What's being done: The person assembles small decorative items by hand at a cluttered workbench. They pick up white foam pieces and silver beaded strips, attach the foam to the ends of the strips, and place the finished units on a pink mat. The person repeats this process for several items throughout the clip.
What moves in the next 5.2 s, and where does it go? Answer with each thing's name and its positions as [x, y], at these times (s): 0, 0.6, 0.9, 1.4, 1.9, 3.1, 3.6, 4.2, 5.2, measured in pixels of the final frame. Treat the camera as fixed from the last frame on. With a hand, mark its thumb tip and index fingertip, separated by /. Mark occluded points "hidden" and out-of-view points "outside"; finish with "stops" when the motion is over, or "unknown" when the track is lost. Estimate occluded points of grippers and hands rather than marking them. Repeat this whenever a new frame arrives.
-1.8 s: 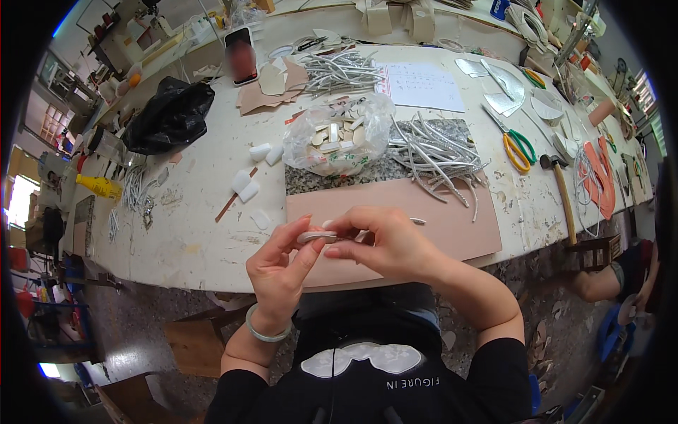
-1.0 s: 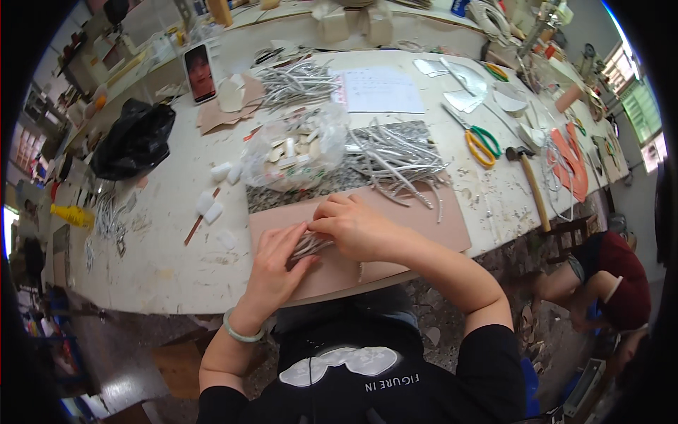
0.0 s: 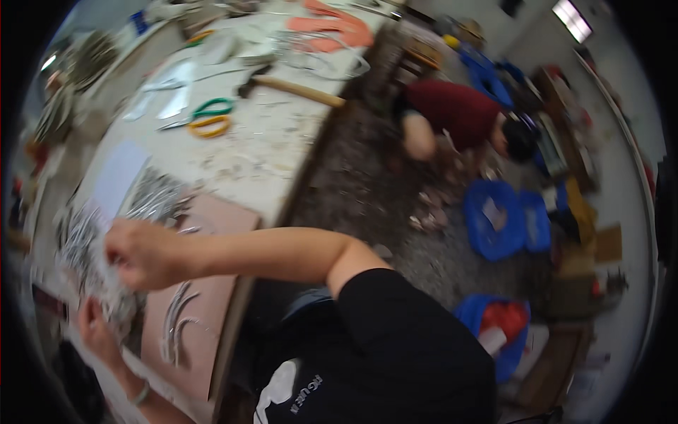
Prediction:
silver beaded strip: hidden hidden [156, 346] [235, 287] [183, 297] [200, 343] [206, 338] [206, 340] [201, 333]
beige oval tab: hidden hidden hidden [173, 343] [198, 353] [191, 370] [192, 366] [193, 368] [192, 361]
left hand: [93, 306]/[90, 301] [104, 336]/[104, 321] [139, 353]/[134, 340] [175, 361]/[170, 346] [201, 360]/[195, 331] [197, 375]/[189, 363] [201, 374]/[193, 360] [201, 373]/[194, 359] [189, 364]/[164, 335]
right hand: [125, 273]/[116, 264] [135, 331]/[133, 322] [164, 352]/[156, 344] [235, 312]/[243, 304] [218, 340]/[194, 350] [196, 354]/[202, 354] [199, 358]/[203, 355] [198, 360]/[203, 358] [200, 356]/[194, 344]

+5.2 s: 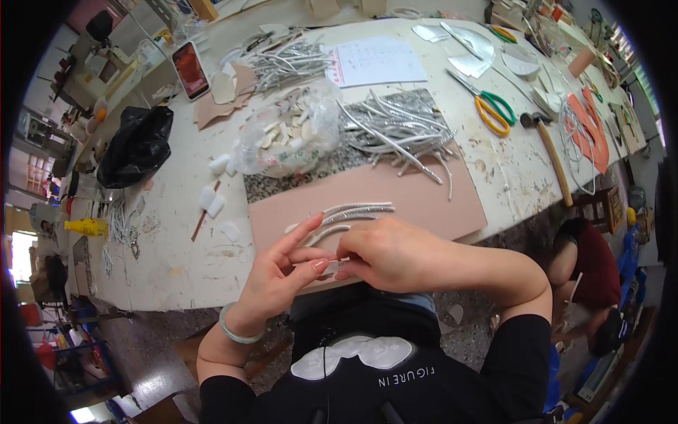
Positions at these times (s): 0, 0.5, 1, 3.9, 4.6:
silver beaded strip: [371, 258] [403, 211] [447, 228] [451, 261] [408, 268]
beige oval tab: [326, 266] [346, 217] [419, 198] [430, 229] [358, 247]
left hand: [322, 266]/[318, 218] [216, 151]/[221, 133] [202, 88]/[189, 71] unknown
right hand: [347, 272]/[347, 256] [367, 229]/[370, 215] [425, 209]/[429, 208] [437, 235]/[439, 232] [373, 257]/[375, 252]

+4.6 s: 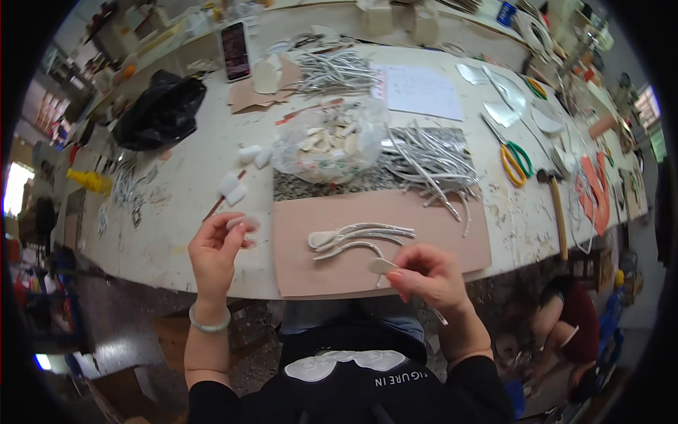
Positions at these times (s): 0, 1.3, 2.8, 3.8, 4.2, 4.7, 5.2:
silver beaded strip: [422, 293] [411, 274] [377, 222] [377, 216] stops
beige oval tab: [381, 266] [354, 266] [322, 228] stops
thin white foam piece: [242, 224] [354, 264] [322, 227] stops
silver beaded strip: hidden hidden [423, 174] [414, 146] [455, 149] [439, 196] [353, 148]
left hand: [242, 228]/[242, 212] [333, 263]/[354, 243] [257, 256]/[251, 207] unknown
right hand: [393, 277]/[395, 273] [380, 274]/[395, 260] [367, 227]/[369, 219] [402, 137]/[404, 119] [441, 150]/[436, 134] [421, 197]/[424, 192] [338, 141]/[332, 132]

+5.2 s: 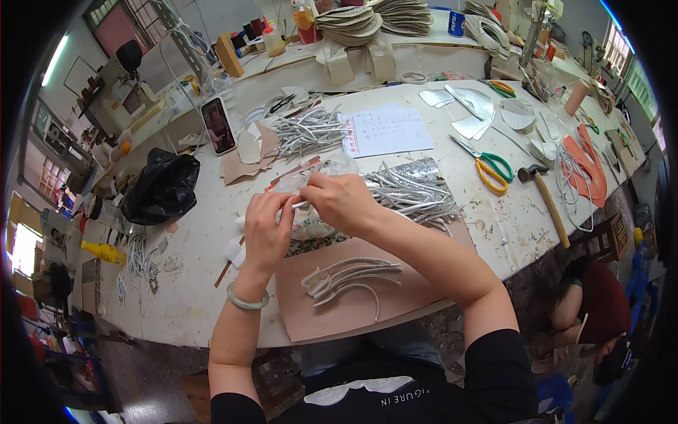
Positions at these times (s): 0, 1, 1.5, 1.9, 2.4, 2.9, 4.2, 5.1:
silver beaded strip: [328, 204] [381, 253] [421, 261] [449, 293] [426, 291] [413, 273] [391, 286] [382, 284]
beige oval tab: hidden [344, 241] [380, 272] [393, 299] [384, 292] [327, 280] [345, 286] [338, 283]
left hand: [292, 200]/[290, 198] [341, 255]/[345, 248] [367, 276]/[371, 273] [369, 294]/[383, 297] [377, 303]/[381, 273] [329, 289]/[326, 278] [347, 289]/[337, 273] [344, 290]/[332, 269]
right hand: [318, 199]/[310, 192] [369, 256]/[358, 238] [404, 272]/[398, 264] [427, 316]/[429, 310] [402, 299]/[387, 278] [393, 289]/[397, 265] [376, 293]/[374, 292] [356, 296]/[358, 283]

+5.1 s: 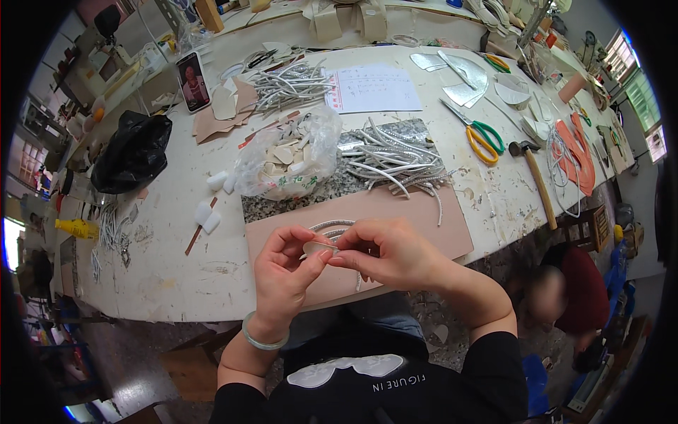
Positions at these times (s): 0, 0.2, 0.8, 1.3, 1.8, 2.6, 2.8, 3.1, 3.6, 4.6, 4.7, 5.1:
silver beaded strip: [369, 251] [373, 254] [388, 251] [382, 242] [329, 240] [271, 247] [255, 240] [243, 239] [248, 216] [302, 255] stops
beige oval tab: [318, 249] [323, 253] [342, 245] [333, 238] [281, 209] [226, 230] [213, 226] [200, 213] [210, 209] [260, 267] stops
thin white foam piece: hidden hidden hidden hidden hidden [204, 259] [194, 250] [211, 238] [177, 255] [259, 263] stops
small stack of white foam pieces: [230, 183] [230, 183] [235, 178] [226, 186] [227, 222] [220, 255] [200, 245] [212, 239] [220, 239] [233, 238] stops
left hand: [325, 257]/[311, 233] [321, 263]/[311, 229] [236, 182]/[237, 167] [230, 192]/[225, 182] [221, 214]/[221, 209] [192, 262]/[192, 259] [182, 259]/[182, 257] [204, 248]/[200, 234] [166, 263]/[162, 253] [243, 267]/[255, 249] [250, 270]/[257, 250] [256, 274]/[257, 250]
right hand: [338, 264]/[340, 249] [341, 262]/[344, 253] [357, 255]/[360, 250] [348, 249]/[349, 244] [288, 218]/[296, 221] [224, 239]/[238, 239] [215, 232]/[229, 232] [202, 224]/[215, 224] [212, 214]/[223, 209] [280, 269]/[285, 253] [282, 270]/[286, 254] [278, 265]/[284, 249]

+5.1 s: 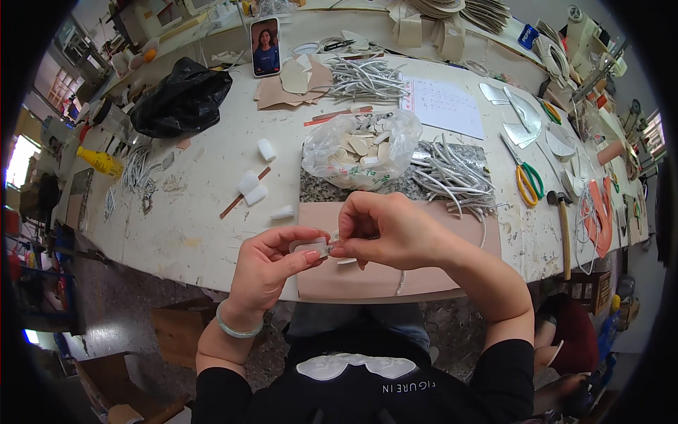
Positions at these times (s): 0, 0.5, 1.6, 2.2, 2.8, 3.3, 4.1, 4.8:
silver beaded strip: [369, 244] [367, 243] [406, 227] [399, 222] stops
beige oval tab: [311, 250] [309, 248] [353, 225] [350, 227] [347, 229] [347, 229] [347, 229] hidden
thin white foam piece: [310, 248] [308, 246] [352, 223] [350, 225] [348, 227] [348, 227] [348, 227] hidden
silver beaded strip: hidden hidden hidden hidden hidden [474, 181] [380, 143] [442, 220]
beige oval tab: hidden hidden hidden hidden hidden hidden [333, 122] [399, 184]
left hand: [311, 256]/[316, 231] [312, 251]/[317, 229] [339, 227]/[337, 194] [359, 261]/[365, 221] [275, 211]/[275, 197] [360, 154]/[360, 145] [331, 117]/[329, 115] [390, 196]/[398, 190]
right hand: [340, 252]/[350, 237] [342, 245]/[350, 234] [379, 231]/[383, 218] [402, 208]/[404, 202] [436, 187]/[432, 171] [464, 192]/[465, 182] [376, 142]/[366, 122] [421, 198]/[421, 182]

